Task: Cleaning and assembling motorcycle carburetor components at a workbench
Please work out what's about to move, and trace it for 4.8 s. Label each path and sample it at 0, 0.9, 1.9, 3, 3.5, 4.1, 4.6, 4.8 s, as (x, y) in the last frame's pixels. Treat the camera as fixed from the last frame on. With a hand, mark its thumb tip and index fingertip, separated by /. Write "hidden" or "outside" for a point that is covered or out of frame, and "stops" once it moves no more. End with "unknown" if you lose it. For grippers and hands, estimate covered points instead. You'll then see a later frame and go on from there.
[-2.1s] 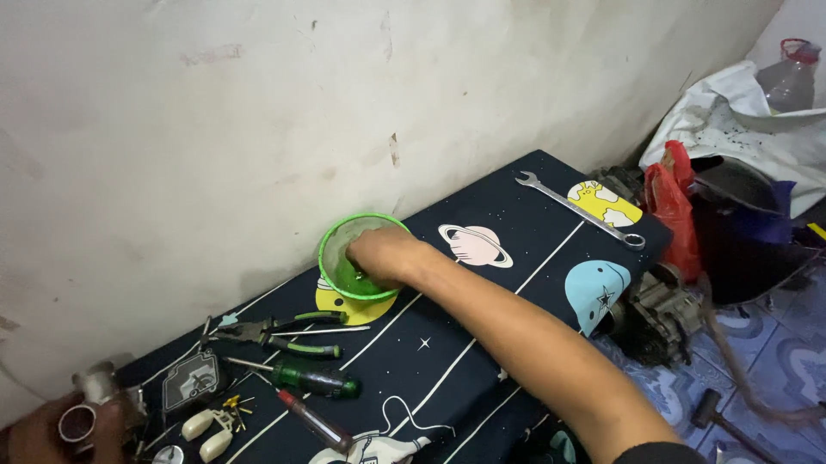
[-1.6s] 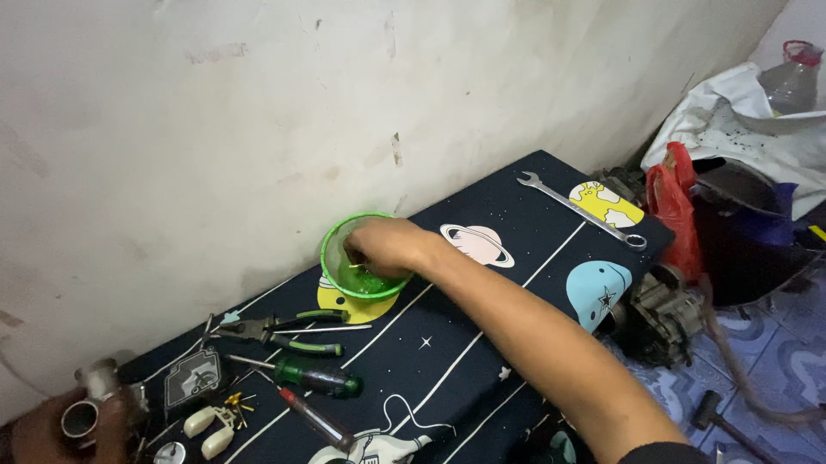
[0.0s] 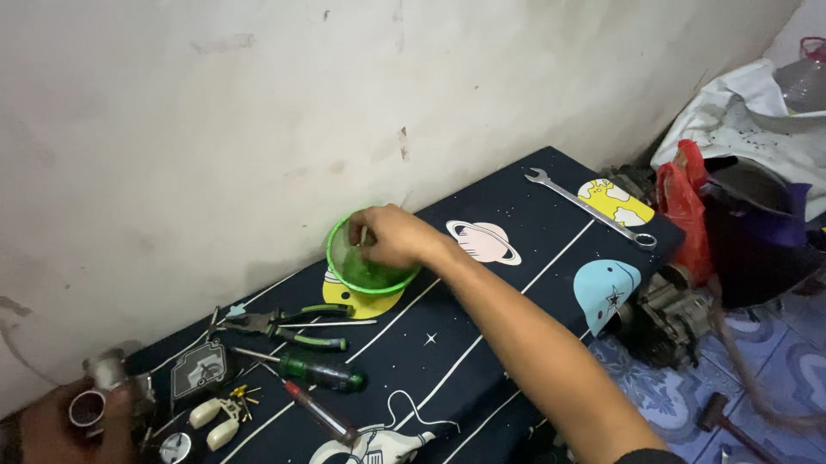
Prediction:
small brass jet tube: (360, 247) (370, 255) hidden (269, 398) stops
left hand: (54, 352)/(63, 386) (122, 392)/(99, 388) (124, 393)/(92, 381) (122, 392)/(91, 382) (127, 385)/(85, 386) stops
right hand: (362, 251)/(356, 246) (380, 251)/(373, 246) (337, 253)/(328, 252) (257, 388)/(256, 383) (259, 392)/(266, 379) (255, 409)/(255, 392) (259, 407)/(261, 389) (265, 400)/(264, 380)

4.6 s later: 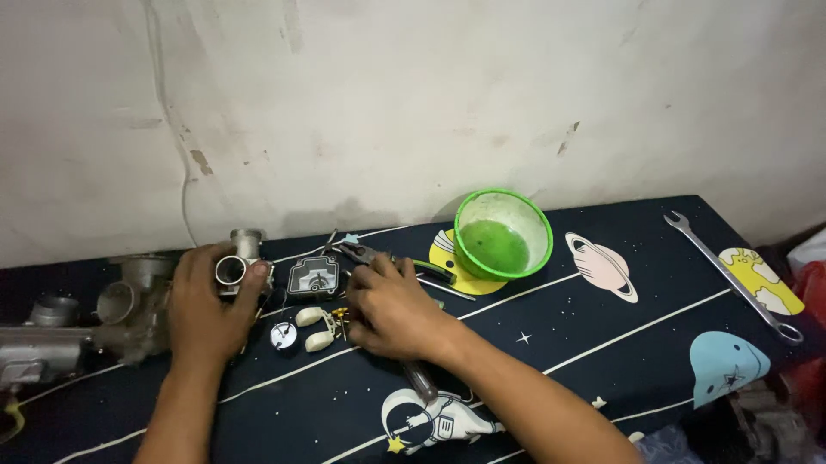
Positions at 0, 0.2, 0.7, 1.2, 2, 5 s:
thin metal float pin: hidden hidden hidden (356, 318) (386, 291) hidden
left hand: (265, 266)/(231, 252) (263, 263)/(231, 253) (264, 268)/(230, 255) (264, 268)/(230, 254) (256, 270)/(233, 251) (253, 267)/(245, 269)
right hand: (355, 331)/(359, 316) (362, 327)/(363, 309) (366, 317)/(363, 302) (364, 314)/(360, 307) (393, 280)/(388, 275) (509, 249)/(497, 251)

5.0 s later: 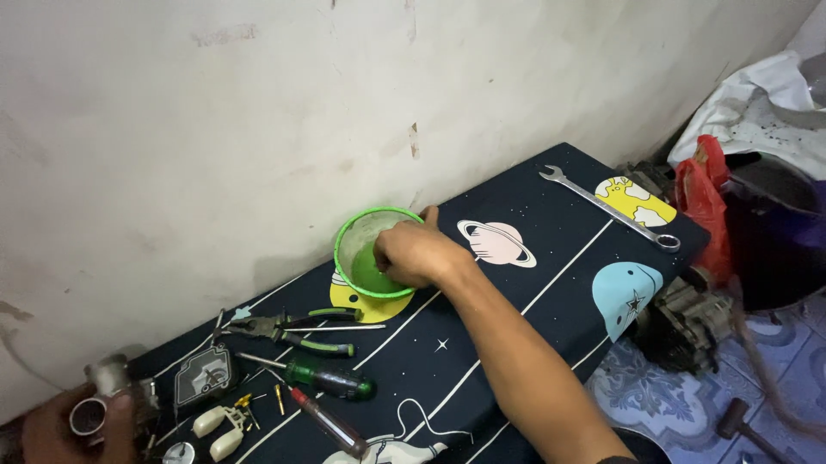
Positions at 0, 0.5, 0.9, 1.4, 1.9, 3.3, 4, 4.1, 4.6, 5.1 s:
thin metal float pin: hidden (384, 272) (379, 266) (373, 260) (372, 256) (253, 401) stops
right hand: (399, 267)/(391, 272) (387, 263)/(382, 268) (390, 267)/(386, 270) (385, 250)/(376, 255) (380, 247)/(373, 250) (256, 382)/(256, 388) (264, 391)/(259, 395) (265, 391)/(263, 395) (251, 386)/(245, 389) (245, 401)/(243, 389)

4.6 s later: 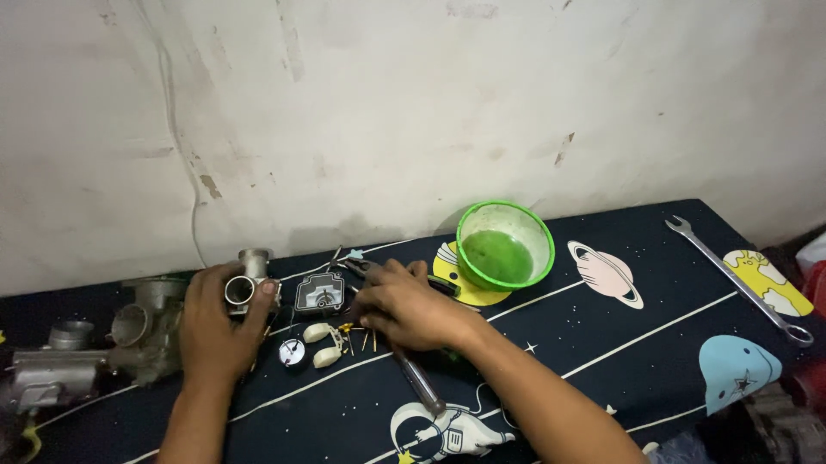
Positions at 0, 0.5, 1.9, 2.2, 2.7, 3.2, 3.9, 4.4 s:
carburetor needle with yellow clip: (346, 329) (345, 330) (368, 317) (424, 295) (504, 260) (507, 258) (502, 257) (499, 257)
left hand: (267, 287)/(243, 269) (268, 287)/(243, 270) (337, 291)/(315, 270) (406, 298)/(394, 272) (476, 299)/(474, 266) (486, 306)/(483, 267) stops
right hand: (363, 321)/(355, 322) (351, 332)/(349, 322) (377, 313)/(376, 298) (431, 291)/(440, 288) (512, 260)/(512, 254) (512, 253)/(512, 251) (510, 258)/(507, 257) (503, 247)/(504, 248)

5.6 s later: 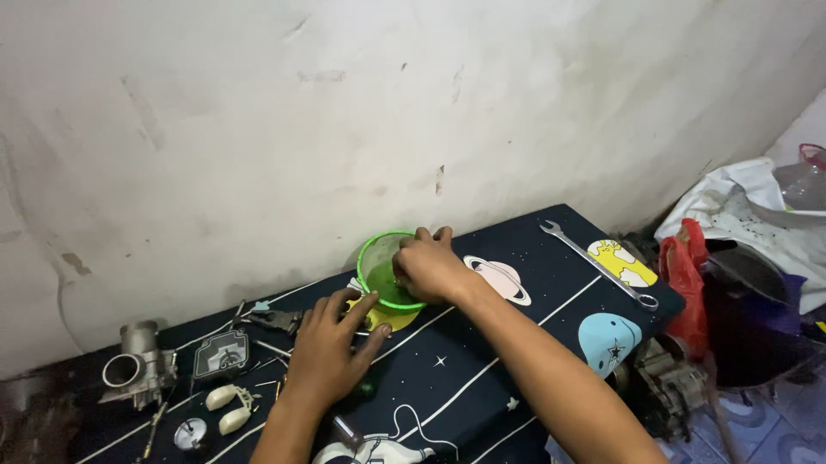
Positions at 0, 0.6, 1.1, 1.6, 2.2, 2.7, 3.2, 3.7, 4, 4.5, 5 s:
carburetor needle with yellow clip: hidden (391, 278) (410, 277) (415, 283) (403, 275) (404, 283) (402, 283) (379, 280) (380, 272) (305, 319) (262, 363)
left hand: (386, 331)/(377, 295) (387, 332)/(377, 294) (386, 331)/(378, 295) (387, 332)/(377, 294) (386, 333)/(377, 296) (386, 332)/(377, 294) (386, 332)/(377, 295) (366, 323)/(353, 290) (340, 320)/(329, 288) (288, 345)/(274, 314) (245, 354)/(232, 322)
right hand: (402, 275)/(401, 278) (397, 275)/(396, 275) (416, 275)/(413, 272) (415, 284)/(417, 280) (408, 274)/(407, 272) (407, 283)/(406, 280) (408, 281)/(406, 279) (383, 276)/(385, 275) (383, 268)/(390, 268) (311, 317)/(315, 311) (265, 363)/(270, 353)

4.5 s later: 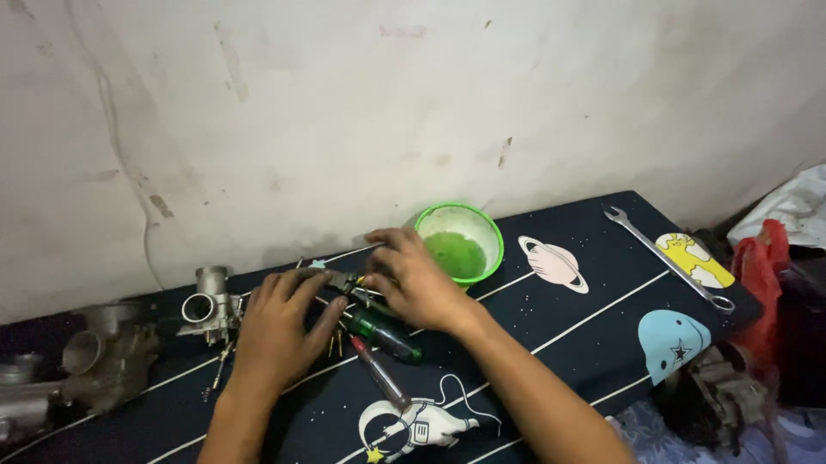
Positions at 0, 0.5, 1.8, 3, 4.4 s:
carburetor needle with yellow clip: (361, 282) (318, 320) (325, 339) stops
tiny brass jet: hidden hidden (315, 327) hidden (444, 250)
left hand: (343, 305)/(332, 274) (306, 309)/(296, 277) (285, 328)/(276, 309) (285, 333)/(280, 316) (297, 335)/(284, 309)
right hand: (367, 281)/(371, 275) (320, 320)/(324, 311) (323, 328)/(323, 321) (315, 359)/(319, 343) (443, 253)/(446, 248)

